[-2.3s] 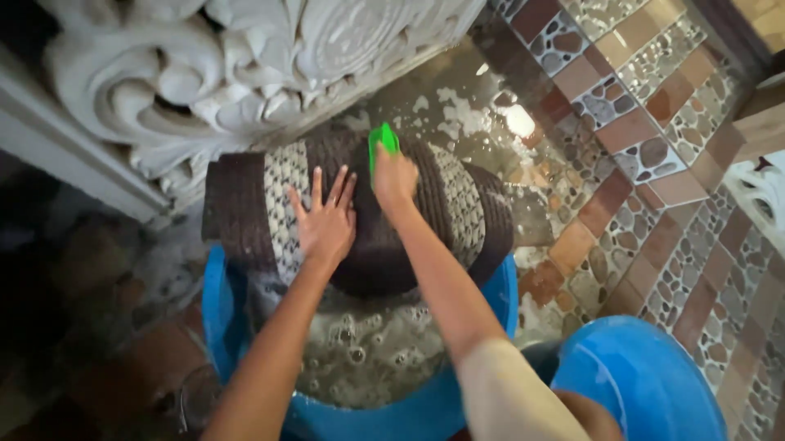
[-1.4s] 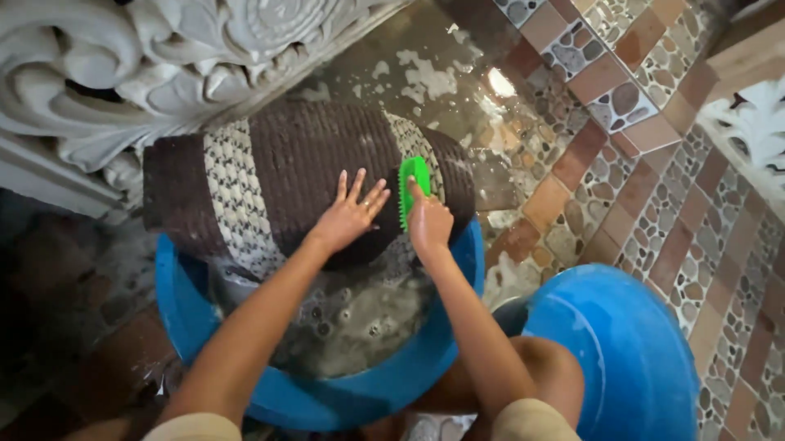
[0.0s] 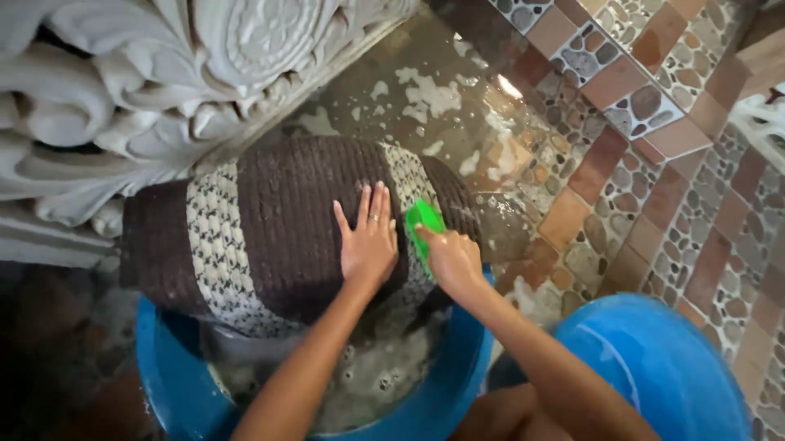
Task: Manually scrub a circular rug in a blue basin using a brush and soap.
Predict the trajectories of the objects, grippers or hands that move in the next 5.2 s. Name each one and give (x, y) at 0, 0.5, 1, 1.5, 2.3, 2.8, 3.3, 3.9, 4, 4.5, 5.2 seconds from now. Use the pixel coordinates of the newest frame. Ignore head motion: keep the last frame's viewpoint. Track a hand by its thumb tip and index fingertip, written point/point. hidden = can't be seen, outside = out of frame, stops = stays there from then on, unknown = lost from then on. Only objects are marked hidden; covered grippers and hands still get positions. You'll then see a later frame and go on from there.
green scrub brush: (424, 233) (414, 220) (426, 188) (413, 178) (427, 233) (435, 220) (421, 190) (414, 167) (423, 218) (417, 243) (366, 159)
left hand: (394, 221)/(385, 185) (395, 209)/(387, 191) (399, 216)/(392, 187) (399, 208)/(387, 177) (400, 209)/(388, 181) (404, 210)/(389, 182) (399, 208)/(390, 183) (360, 195)/(374, 174) (377, 219)/(372, 195) (361, 236)/(345, 203) (343, 254)/(321, 219)
right hand: (422, 224)/(413, 207) (413, 225)/(406, 212) (426, 191)/(426, 172) (419, 186)/(411, 173) (437, 254)/(421, 232) (441, 246)/(429, 215) (422, 207)/(416, 188) (421, 174)/(416, 165) (428, 242)/(419, 216) (422, 266)/(409, 233) (366, 163)/(369, 164)

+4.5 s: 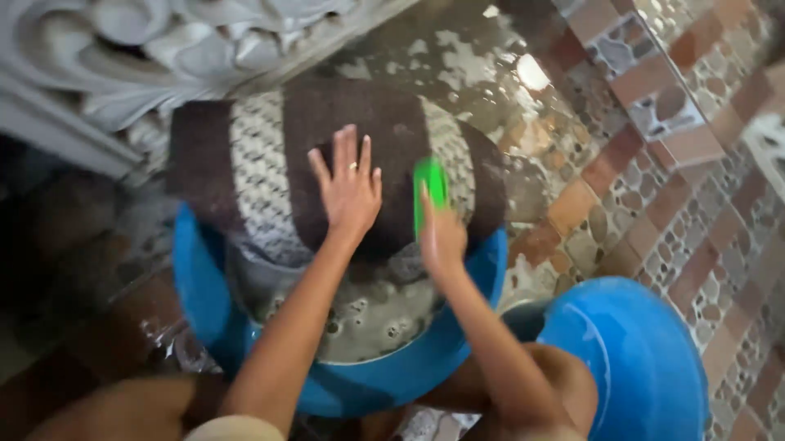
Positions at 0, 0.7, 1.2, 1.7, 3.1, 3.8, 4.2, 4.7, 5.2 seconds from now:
green scrub brush: (429, 194) (388, 108) (380, 130) (323, 178) (455, 242) (517, 181) (503, 180) (366, 269) (292, 162)
brown and white braided rug: (343, 174) (343, 174) (343, 174) (343, 174) (356, 179) (375, 157) (371, 162) (360, 159) (374, 152)
left hand: (376, 179)/(366, 144) (359, 192)/(342, 154) (341, 187)/(327, 150) (273, 202)/(255, 160) (266, 222)/(258, 215) (255, 118)/(217, 86) (264, 121)/(226, 111) (293, 210)/(265, 217) (317, 209)/(325, 217)
right hand: (430, 217)/(423, 182) (388, 112)/(390, 114) (386, 142)/(377, 121) (330, 206)/(312, 176) (458, 234)/(480, 231) (528, 168)/(528, 153) (510, 172)/(503, 169) (375, 265)/(382, 259) (299, 148)/(289, 136)

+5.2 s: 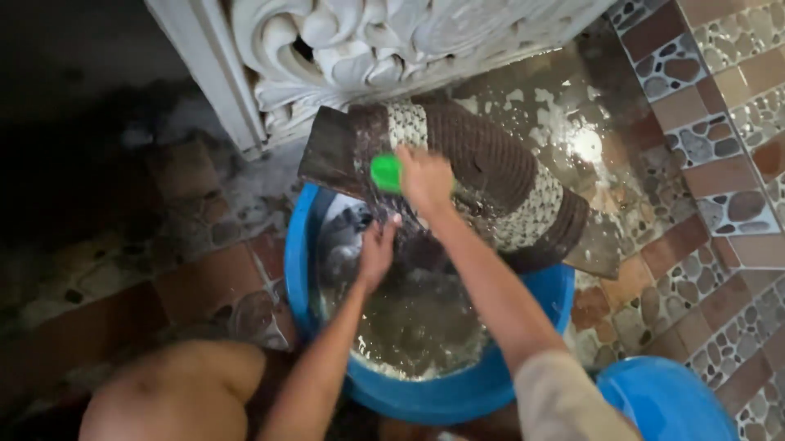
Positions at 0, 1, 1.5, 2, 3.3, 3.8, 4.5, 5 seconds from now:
green scrub brush: (395, 173) (374, 122) (371, 129) (383, 114) (438, 299) (452, 207) (420, 215) (421, 205)
brown and white braided rug: (466, 184) (459, 171) (460, 173) (470, 176) (504, 188) stops
left hand: (395, 219)/(397, 229) (388, 221)/(390, 227) (392, 220)/(394, 215) (398, 227)/(397, 231) (429, 182)/(436, 154) (432, 181)/(441, 153) (429, 171)/(435, 149) (434, 171)/(432, 150)
right hand: (405, 163)/(400, 151) (382, 111)/(387, 106) (384, 116)/(385, 109) (401, 105)/(405, 99) (447, 288)/(471, 287) (453, 221)/(458, 219) (425, 229)/(440, 227) (413, 215)/(439, 213)

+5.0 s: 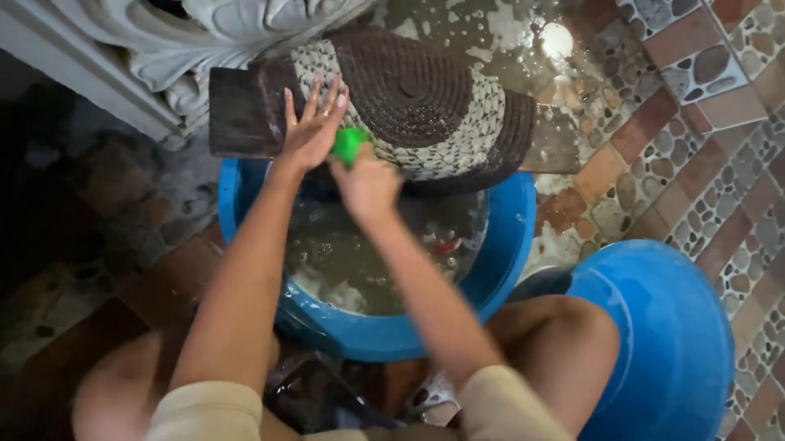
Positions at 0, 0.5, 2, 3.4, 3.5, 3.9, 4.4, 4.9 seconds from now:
green scrub brush: (350, 151) (416, 155) (449, 170) (474, 109) (467, 155) (482, 128) (446, 182) (440, 181)
brown and white braided rug: (399, 113) (399, 113) (372, 108) (365, 120) stops
left hand: (348, 109)/(346, 85) (349, 109)/(348, 82) (378, 175)/(398, 153) (433, 165)/(442, 129) (435, 163)/(441, 128) (442, 153)/(442, 125) (421, 141)/(423, 113) (418, 137)/(424, 112)
right hand: (342, 164)/(372, 154) (398, 164)/(413, 176) (436, 180)/(463, 157) (478, 110)/(477, 110) (463, 169)/(460, 140) (478, 142)/(476, 132) (442, 203)/(442, 166) (435, 198)/(431, 171)

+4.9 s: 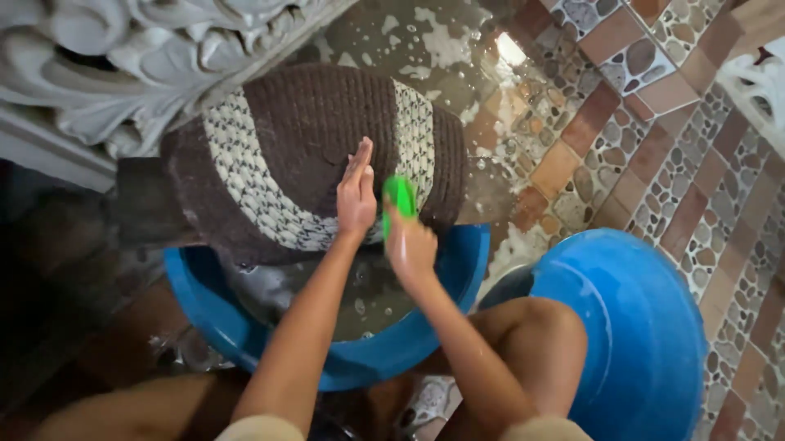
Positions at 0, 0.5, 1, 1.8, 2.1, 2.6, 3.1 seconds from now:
green scrub brush: (397, 206) (383, 296) (380, 244) (374, 148) (353, 185) (378, 167) (369, 172)
brown and white braided rug: (313, 162) (313, 162) (288, 175) (279, 178) (288, 167) (296, 170) (287, 171)
left hand: (367, 167)/(369, 142) (412, 213)/(420, 188) (336, 206)/(340, 218) (341, 207)/(348, 201) (347, 205)/(356, 210) (345, 209)/(346, 204) (344, 206)/(349, 202)
right hand: (396, 223)/(387, 197) (374, 274)/(402, 255) (381, 265)/(390, 264) (367, 162)/(387, 125) (352, 197)/(369, 154) (362, 183)/(380, 144) (351, 183)/(370, 144)

